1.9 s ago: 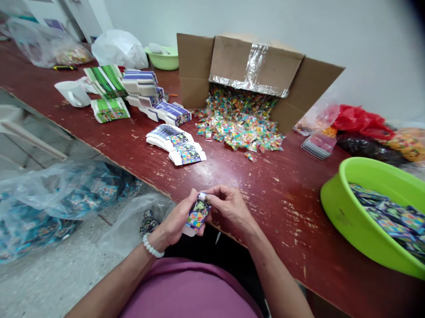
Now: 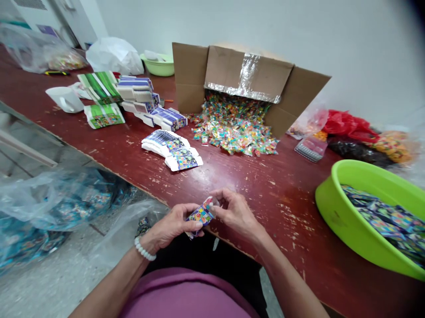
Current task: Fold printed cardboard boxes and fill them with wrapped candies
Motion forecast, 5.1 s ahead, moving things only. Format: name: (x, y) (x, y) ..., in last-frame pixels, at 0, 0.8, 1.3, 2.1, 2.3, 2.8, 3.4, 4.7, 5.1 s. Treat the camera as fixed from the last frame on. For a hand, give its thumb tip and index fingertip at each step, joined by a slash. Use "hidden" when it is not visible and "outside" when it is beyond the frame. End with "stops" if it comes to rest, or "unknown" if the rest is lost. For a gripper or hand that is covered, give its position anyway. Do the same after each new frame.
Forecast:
printed candy box: (201, 216) (201, 219) (198, 221) (194, 220) (193, 220) (161, 211) hidden hidden hidden
printed candy box: (184, 159) (184, 159) (184, 159) (184, 159) (184, 159) (184, 159) (184, 159) (189, 159) (206, 193)
left hand: (205, 224)/(208, 215) (208, 207)/(214, 207) (202, 198)/(211, 207) (201, 196)/(206, 200) (201, 199)/(208, 198) (162, 195)/(171, 193) (184, 176)/(178, 161) (193, 172)/(189, 160) (203, 197)/(202, 194)
right hand: (212, 207)/(209, 197) (212, 204)/(211, 193) (206, 206)/(206, 209) (203, 206)/(200, 208) (203, 206)/(200, 208) (199, 210)/(199, 197) (205, 206)/(203, 202) (206, 206)/(201, 203) (216, 189)/(216, 184)

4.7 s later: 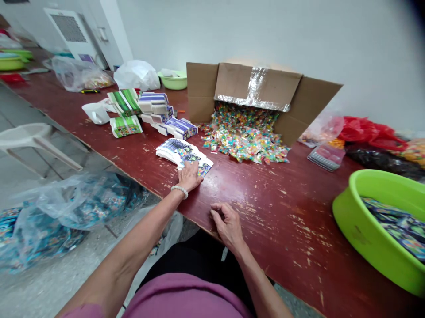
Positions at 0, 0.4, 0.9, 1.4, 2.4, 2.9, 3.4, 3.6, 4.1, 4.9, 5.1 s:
printed candy box: (199, 165) (215, 199) (214, 220) (218, 216) (215, 230) (217, 225) (210, 209) (204, 201) (201, 193) (205, 205) (208, 209)
handful of wrapped candies: hidden hidden hidden hidden hidden hidden hidden (241, 151) (241, 172) (245, 179) (245, 179)
left hand: (202, 178)/(199, 166) (212, 202)/(211, 200) (226, 237)/(226, 232) (222, 220)/(217, 202) (218, 206)/(224, 218) (219, 201)/(227, 221) (217, 197)/(218, 197) (209, 195)/(207, 194) (198, 193)/(192, 189) (212, 213)/(208, 201) (213, 218)/(210, 207)
right hand: (214, 211)/(210, 209) (224, 195)/(225, 191) (218, 213)/(213, 202) (225, 207)/(225, 194) (226, 211)/(224, 212) (224, 206)/(225, 209) (228, 177)/(228, 172) (228, 155)/(237, 140) (236, 177)/(237, 169) (263, 192)/(264, 189) (254, 190)/(259, 189)

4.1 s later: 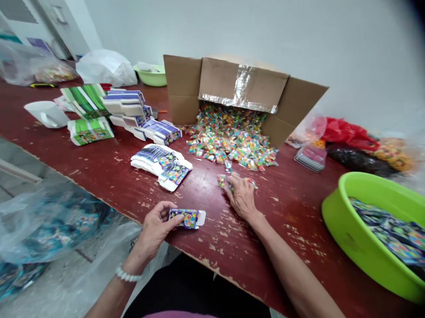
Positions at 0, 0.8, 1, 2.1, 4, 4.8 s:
printed candy box: (187, 218) (190, 234) (194, 237) (211, 254) (134, 261) hidden
printed candy box: (175, 174) (175, 174) (175, 174) (175, 174) (175, 174) (183, 180)
handful of wrapped candies: (232, 182) (236, 190) stops
left hand: (184, 215)/(176, 208) (201, 244)/(197, 225) (203, 249)/(199, 232) (223, 257)/(224, 243) (138, 241)/(142, 230) (185, 191)/(175, 175)
right hand: (226, 187)/(228, 178) (256, 203)/(257, 200) (246, 202)/(252, 199) (227, 243)/(226, 246) (221, 235)/(218, 222) (234, 225)/(227, 221)

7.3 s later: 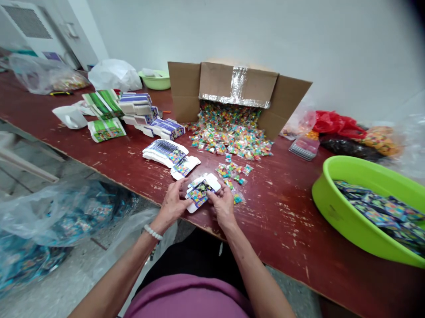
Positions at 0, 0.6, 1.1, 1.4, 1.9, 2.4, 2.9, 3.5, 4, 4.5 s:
printed candy box: (201, 192) (199, 216) (199, 235) (202, 255) (207, 239) (230, 258) (239, 293) (225, 217) (223, 208) (217, 210)
left hand: (193, 198)/(189, 180) (206, 228)/(210, 222) (212, 245)/(217, 235) (220, 280)/(214, 263) (207, 238)/(209, 221) (235, 248)/(224, 215) (233, 244)/(225, 226) (223, 190)/(224, 193) (226, 188)/(229, 199) (220, 191)/(227, 198)
right hand: (209, 190)/(215, 182) (210, 200)/(217, 182) (212, 224)/(216, 227) (211, 243)/(208, 236) (209, 259)/(206, 250) (238, 232)/(239, 239) (245, 237)/(240, 234) (233, 198)/(229, 201) (229, 197)/(228, 196) (226, 199)/(225, 206)

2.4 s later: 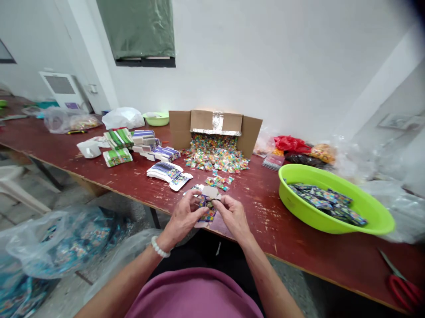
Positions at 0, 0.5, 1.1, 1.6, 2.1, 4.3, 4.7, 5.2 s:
printed candy box: (207, 208) (207, 215) (204, 199) (205, 200) (203, 204) (207, 205) stops
left hand: (211, 208)/(206, 196) (208, 202)/(206, 199) (206, 184)/(209, 190) (209, 186)/(214, 197) (206, 189)/(212, 197) (211, 201)/(213, 198) (207, 194)/(214, 203) (208, 197)/(214, 203)
right hand: (213, 201)/(215, 208) (214, 197)/(214, 202) (212, 187)/(210, 190) (211, 190)/(211, 191) (210, 193)/(209, 198) (216, 192)/(214, 189) (211, 194)/(209, 195) (209, 196)/(208, 199)

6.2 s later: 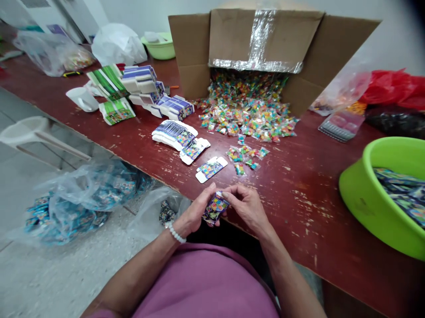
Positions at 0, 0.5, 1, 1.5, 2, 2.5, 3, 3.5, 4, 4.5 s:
printed candy box: (215, 208) (194, 199) hidden hidden hidden hidden hidden hidden hidden hidden
printed candy box: (211, 169) (211, 169) (211, 169) (210, 167) (208, 174) (208, 177) (209, 175) (215, 181) (212, 179) (208, 176)
left hand: (218, 186)/(231, 197) (196, 183)/(204, 183) (192, 180)/(188, 172) (209, 178)/(200, 165) (206, 167)/(209, 172) (208, 168)/(210, 172) (210, 166)/(210, 163) (220, 173)/(224, 179) (216, 166)/(222, 180) (214, 177)/(215, 172)
right hand: (222, 193)/(221, 197) (217, 205)/(218, 186) (222, 174)/(224, 164) (217, 165)/(221, 164) (221, 171)/(222, 174) (222, 174)/(223, 177) (224, 178)/(225, 179) (228, 179)/(229, 181) (229, 183)/(232, 184) (236, 179)/(238, 181)

